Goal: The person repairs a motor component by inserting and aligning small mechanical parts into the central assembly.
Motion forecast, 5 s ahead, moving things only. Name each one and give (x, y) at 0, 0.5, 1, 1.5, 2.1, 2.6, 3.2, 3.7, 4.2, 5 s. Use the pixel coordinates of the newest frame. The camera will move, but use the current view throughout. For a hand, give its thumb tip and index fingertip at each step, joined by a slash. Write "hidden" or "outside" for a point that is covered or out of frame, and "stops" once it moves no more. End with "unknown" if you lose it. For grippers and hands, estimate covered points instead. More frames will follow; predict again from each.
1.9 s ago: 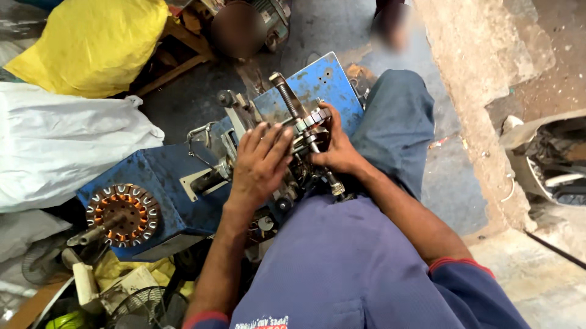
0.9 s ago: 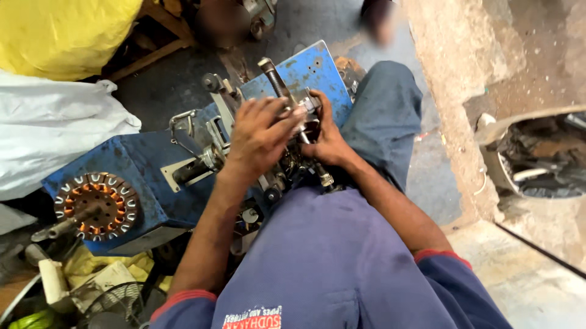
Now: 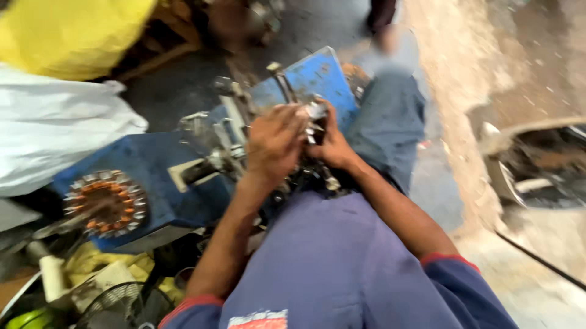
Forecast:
slotted metal stator on a shaft: (311, 113) (306, 119) (299, 117) (309, 112) (310, 108) (320, 107) (319, 106) (317, 106) (300, 115) (302, 113)
left hand: (301, 136)/(302, 113) (285, 139)/(287, 121) (284, 139)/(284, 121) (302, 129)/(304, 107) (308, 126)/(312, 103) (316, 123)/(325, 101) (314, 127)/(321, 101) (312, 125)/(316, 102) (282, 145)/(282, 118) (284, 138)/(286, 112)

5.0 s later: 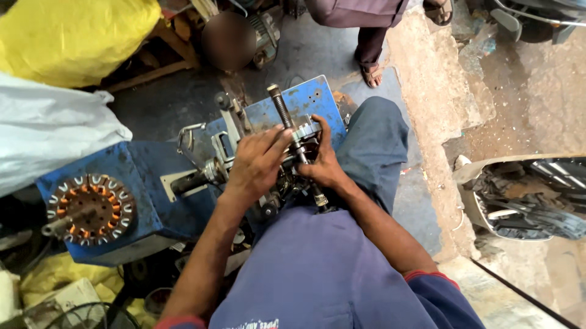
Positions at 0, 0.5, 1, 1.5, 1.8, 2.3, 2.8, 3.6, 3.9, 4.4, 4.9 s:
slotted metal stator on a shaft: (303, 133) (300, 135) (302, 133) (307, 132) (300, 139) (299, 137) (295, 140) (295, 134) (292, 132) (292, 127) (289, 130)
left hand: (285, 156)/(290, 131) (286, 159)/(286, 133) (284, 156)/(292, 130) (300, 145)/(314, 128) (287, 156)/(300, 137) (282, 158)/(291, 141) (290, 151)/(299, 134) (288, 152)/(290, 129) (283, 154)/(280, 127) (282, 141)/(284, 117) (264, 147)/(263, 126)
right hand: (299, 167)/(314, 115) (301, 168)/(312, 119) (301, 168)/(314, 118) (295, 167)/(312, 119) (294, 171)/(309, 123) (294, 170)/(307, 121) (285, 171)/(298, 126) (288, 165)/(296, 124) (289, 163)/(303, 118) (289, 159)/(307, 111) (387, 159)/(419, 137)

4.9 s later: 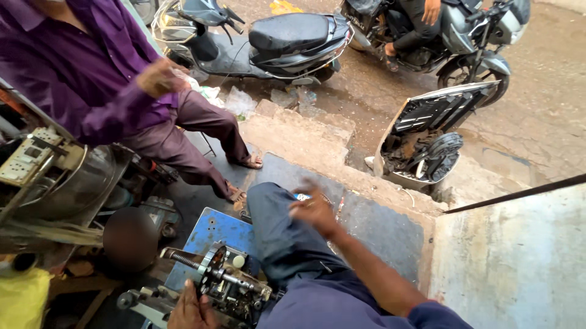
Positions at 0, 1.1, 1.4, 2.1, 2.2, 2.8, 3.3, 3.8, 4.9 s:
left hand: (203, 297)/(187, 282) (220, 295)/(194, 282) (214, 276)/(199, 260) (221, 265)/(201, 247) (222, 264)/(199, 247) (222, 269)/(198, 252) (222, 269)/(198, 251) (222, 267)/(198, 250) (222, 264)/(197, 247)
right hand: (293, 216)/(299, 184) (323, 272)/(321, 259) (322, 270)/(319, 259) (366, 179)/(380, 158) (404, 150)/(423, 132) (387, 182)/(389, 172) (403, 168)/(406, 162) outside (410, 159)/(424, 146)

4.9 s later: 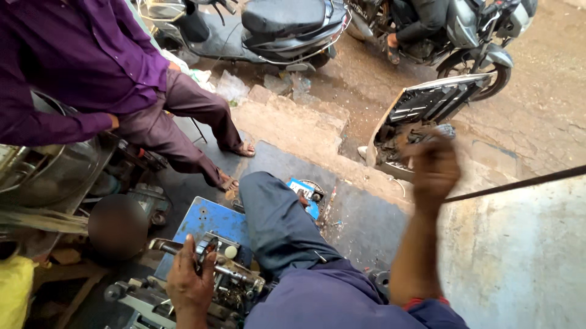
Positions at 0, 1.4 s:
slotted metal stator on a shaft: (205, 250) (206, 266)
left hand: (214, 255)/(189, 237) (380, 196)/(380, 138)
right hand: (411, 154)/(426, 141) (382, 119)/(391, 126)

